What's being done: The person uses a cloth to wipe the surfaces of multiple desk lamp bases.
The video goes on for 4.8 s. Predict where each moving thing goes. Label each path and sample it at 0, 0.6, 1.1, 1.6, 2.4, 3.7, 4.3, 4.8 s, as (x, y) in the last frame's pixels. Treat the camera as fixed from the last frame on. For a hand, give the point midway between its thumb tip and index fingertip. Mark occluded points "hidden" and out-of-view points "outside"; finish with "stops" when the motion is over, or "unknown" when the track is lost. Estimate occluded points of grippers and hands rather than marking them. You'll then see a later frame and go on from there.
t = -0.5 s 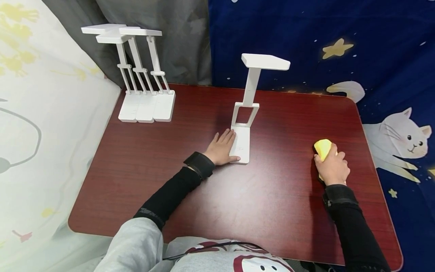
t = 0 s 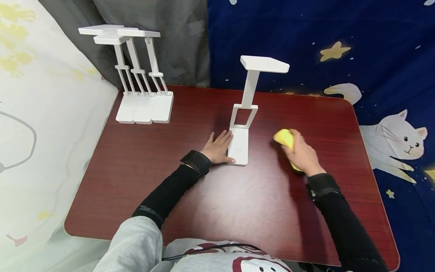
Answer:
yellow cleaning sponge cloth: (290, 148) (247, 137) (248, 143) (247, 150) (251, 164) (242, 139) (241, 148) (242, 155)
right hand: (292, 139) (247, 136) (247, 142) (246, 149) (248, 163) (241, 138) (240, 147) (240, 154)

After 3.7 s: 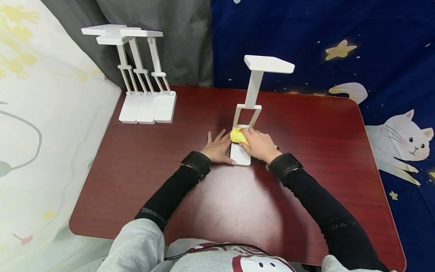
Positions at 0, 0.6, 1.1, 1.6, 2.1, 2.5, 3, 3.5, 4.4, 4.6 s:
yellow cleaning sponge cloth: (245, 139) (245, 148) (245, 156) (248, 164) (261, 152) (270, 134) (264, 135) (265, 146) (263, 171) (250, 181)
right hand: (244, 138) (243, 148) (243, 155) (244, 163) (255, 149) (270, 131) (263, 134) (262, 146) (259, 171) (247, 181)

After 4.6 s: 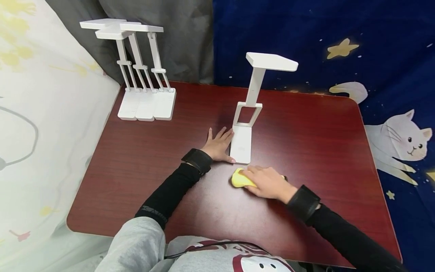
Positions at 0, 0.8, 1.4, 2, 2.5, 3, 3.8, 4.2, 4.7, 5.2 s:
yellow cleaning sponge cloth: (249, 180) (240, 172) (256, 176) (273, 141) (265, 139) (266, 151) (245, 179) (238, 172) (248, 174) (262, 174)
right hand: (247, 180) (236, 173) (253, 175) (271, 141) (263, 138) (261, 151) (241, 180) (234, 173) (244, 174) (258, 174)

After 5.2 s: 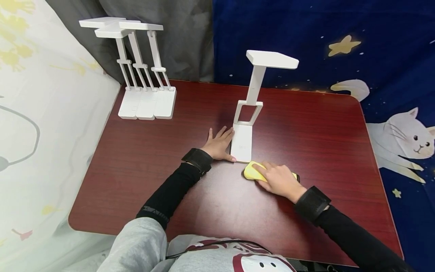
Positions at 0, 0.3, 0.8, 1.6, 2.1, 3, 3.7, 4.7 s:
white desk lamp with rectangular frame arm: (251, 102) (251, 102) (251, 102) hidden hidden hidden hidden (311, 85)
yellow cleaning sponge cloth: (262, 173) (270, 172) (274, 175) (277, 180) (282, 182) (293, 180) (301, 182) (299, 182)
right hand: (259, 173) (267, 171) (271, 175) (275, 180) (278, 183) (289, 180) (297, 180) (295, 181)

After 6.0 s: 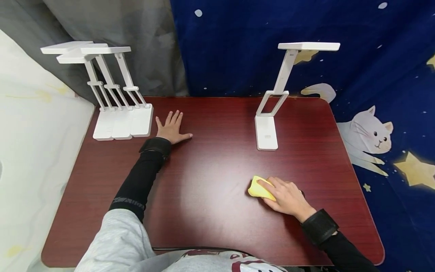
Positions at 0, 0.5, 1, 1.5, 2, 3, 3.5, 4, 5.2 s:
yellow cleaning sponge cloth: (266, 190) (265, 189) (265, 190) (261, 189) (261, 189) (259, 191) (258, 191) (258, 191) (246, 177)
white desk lamp with twin-rod arm: (130, 88) (130, 88) (130, 88) (131, 88) (134, 90) (160, 100) (176, 109) (197, 118) (217, 128)
left hand: (190, 123) (171, 123) (158, 124) (158, 125) (162, 126) (184, 136) (197, 145) (215, 156) (218, 159)
right hand: (264, 189) (263, 189) (263, 189) (260, 188) (260, 189) (257, 190) (256, 190) (256, 191) (246, 176)

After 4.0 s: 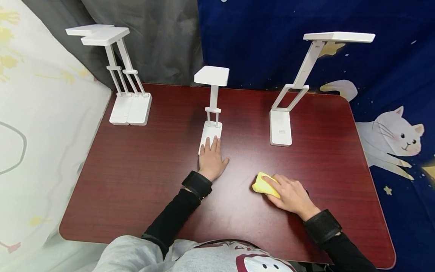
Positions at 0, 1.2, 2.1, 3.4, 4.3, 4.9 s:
yellow cleaning sponge cloth: (271, 186) (260, 171) (238, 147) (238, 174) (230, 146) (229, 159)
white desk lamp with twin-rod arm: (213, 110) (232, 120) stops
right hand: (269, 186) (259, 171) (236, 146) (236, 174) (227, 144) (227, 158)

